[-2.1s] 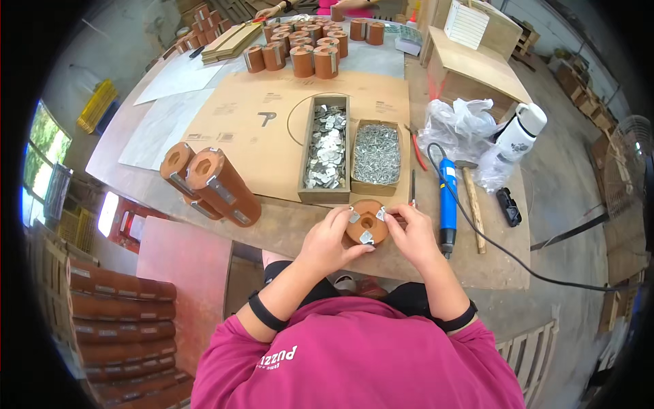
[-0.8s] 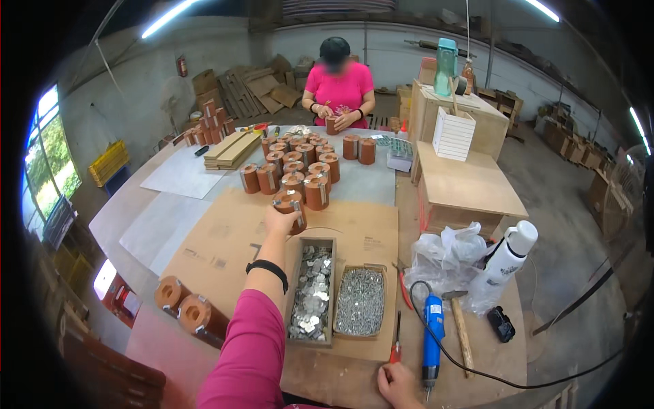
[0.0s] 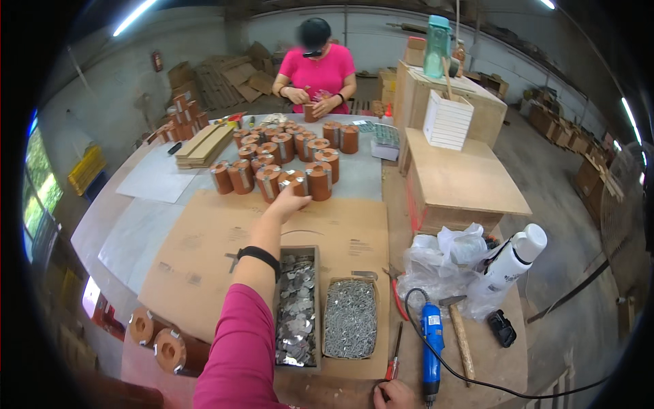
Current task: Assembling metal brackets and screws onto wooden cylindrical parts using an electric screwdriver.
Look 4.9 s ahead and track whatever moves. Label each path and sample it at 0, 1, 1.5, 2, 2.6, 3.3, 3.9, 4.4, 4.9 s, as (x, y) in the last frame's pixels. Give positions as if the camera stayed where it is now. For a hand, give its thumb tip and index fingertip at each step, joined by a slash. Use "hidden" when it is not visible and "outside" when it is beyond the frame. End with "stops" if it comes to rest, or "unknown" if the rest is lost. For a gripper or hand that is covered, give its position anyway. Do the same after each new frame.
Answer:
brown wooden cylinder with metal brackets: (293, 186) (300, 204) stops
brown wooden cylinder with metal strips: (178, 352) (188, 337) (286, 400) (350, 400) stops
blue electric screwdriver: (432, 350) (432, 350) (438, 341) (438, 331) stops
small metal bracket plate: hidden hidden hidden hidden hidden hidden (300, 318) (350, 383) (349, 369)
left hand: (310, 197)/(301, 182) (213, 346)/(182, 333) outside/(287, 404) outside/(338, 380) outside/(339, 381) (301, 326)/(302, 316) (309, 324)/(307, 319) (349, 379)/(352, 368) (356, 370)/(351, 364)
right hand: (378, 391)/(380, 390) (397, 373)/(397, 374) (435, 360)/(446, 346) (425, 343)/(454, 324) stops

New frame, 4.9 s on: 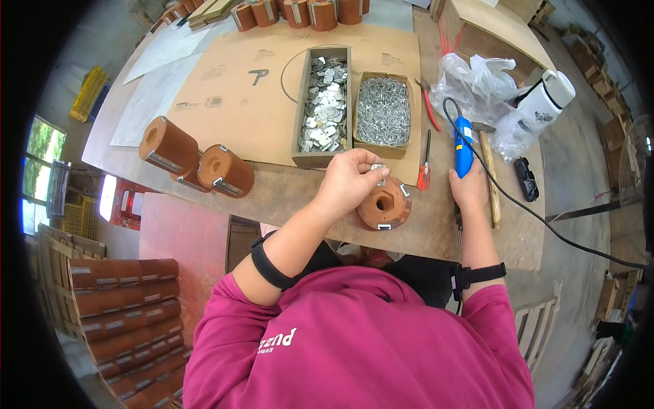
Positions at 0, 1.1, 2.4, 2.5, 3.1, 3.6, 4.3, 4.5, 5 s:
small metal bracket plate: hidden (371, 165) (382, 223) stops
left hand: (384, 172)/(378, 168) (368, 162)/(373, 153) (378, 231)/(381, 213) (378, 232)/(381, 213) (379, 234)/(384, 213) (381, 234)/(384, 208) (386, 138)/(385, 127) (386, 128)/(386, 121) (384, 112)/(383, 107)

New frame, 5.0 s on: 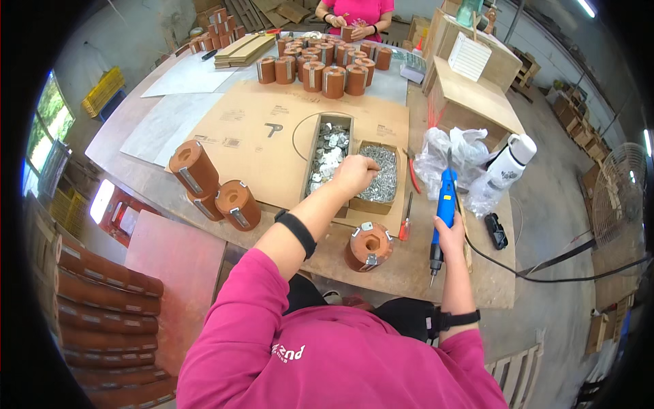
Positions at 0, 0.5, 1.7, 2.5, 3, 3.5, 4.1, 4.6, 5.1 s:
blue electric screwdriver: (445, 217) (513, 226) (470, 209) (467, 209) (460, 198) (453, 190) (454, 193) (475, 208) (472, 239)
left hand: (375, 174)/(374, 170) (375, 230)/(376, 221) (362, 261)/(376, 251) (367, 266)/(376, 252) (377, 272)/(374, 249) stops
right hand: (434, 218)/(450, 209) (513, 222)/(528, 181) (406, 223)/(443, 180) (395, 225)/(426, 188) (391, 222)/(421, 180) (388, 220)/(415, 177) (390, 219)/(419, 177) (426, 217)/(456, 177) (446, 238)/(473, 222)

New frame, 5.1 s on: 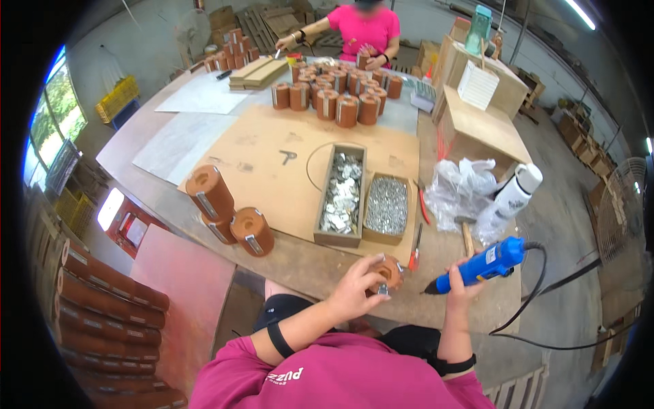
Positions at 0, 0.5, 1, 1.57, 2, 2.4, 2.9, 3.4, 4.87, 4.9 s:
small metal bracket plate: (383, 289) (380, 288) (379, 287) (385, 271) (390, 260) (389, 261) (390, 259) (391, 261) (394, 269) (393, 269)
left hand: (385, 298)/(382, 281) (385, 296)/(386, 278) (384, 297)/(384, 280) (372, 290)/(377, 275) (383, 294)/(373, 272) (382, 293)/(372, 273) (382, 292)/(373, 273) (383, 293)/(373, 274) (372, 295)/(372, 271) (370, 297)/(374, 270)
right hand: (453, 267)/(479, 251) (443, 267)/(465, 249) (444, 268)/(467, 250) (442, 268)/(466, 249) (449, 265)/(472, 249) (455, 266)/(477, 252) (452, 265)/(473, 250) (452, 265)/(473, 251) (447, 261)/(466, 247) (448, 261)/(467, 247)

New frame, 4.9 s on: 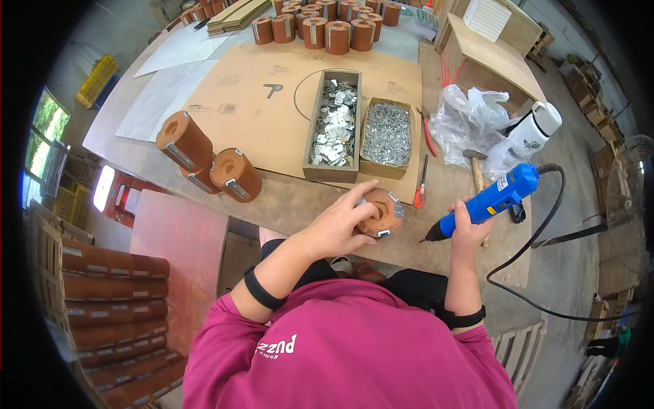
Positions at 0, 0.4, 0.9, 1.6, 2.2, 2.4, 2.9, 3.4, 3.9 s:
blue electric screwdriver: (485, 203) (484, 207) (485, 208) (480, 209) (478, 205) (478, 204) (488, 183) (475, 166) (466, 158)
left hand: (372, 243)/(376, 212) (367, 250)/(359, 192) (365, 243)/(360, 199) (365, 242)/(362, 202) (360, 209)/(352, 206) (360, 206)/(352, 206) (360, 202)/(354, 204) stops
right hand: (460, 204)/(481, 189) (457, 208)/(483, 191) (456, 208)/(476, 199) (454, 208)/(473, 199) unknown

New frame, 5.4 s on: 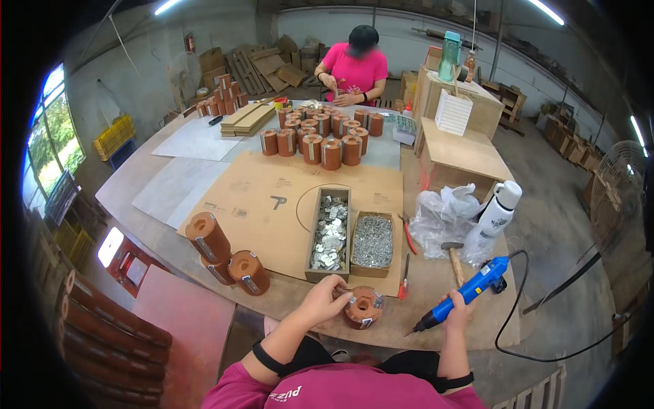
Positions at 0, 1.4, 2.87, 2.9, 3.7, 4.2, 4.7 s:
blue electric screwdriver: (463, 296) (447, 303) stops
left hand: (350, 294)/(345, 289) (358, 334)/(354, 297) (347, 302)/(343, 307) (347, 301)/(343, 307) (352, 295)/(349, 295) (349, 298)/(345, 293) (365, 325)/(358, 298)
right hand: (453, 291)/(464, 284) (442, 295)/(443, 297) stops

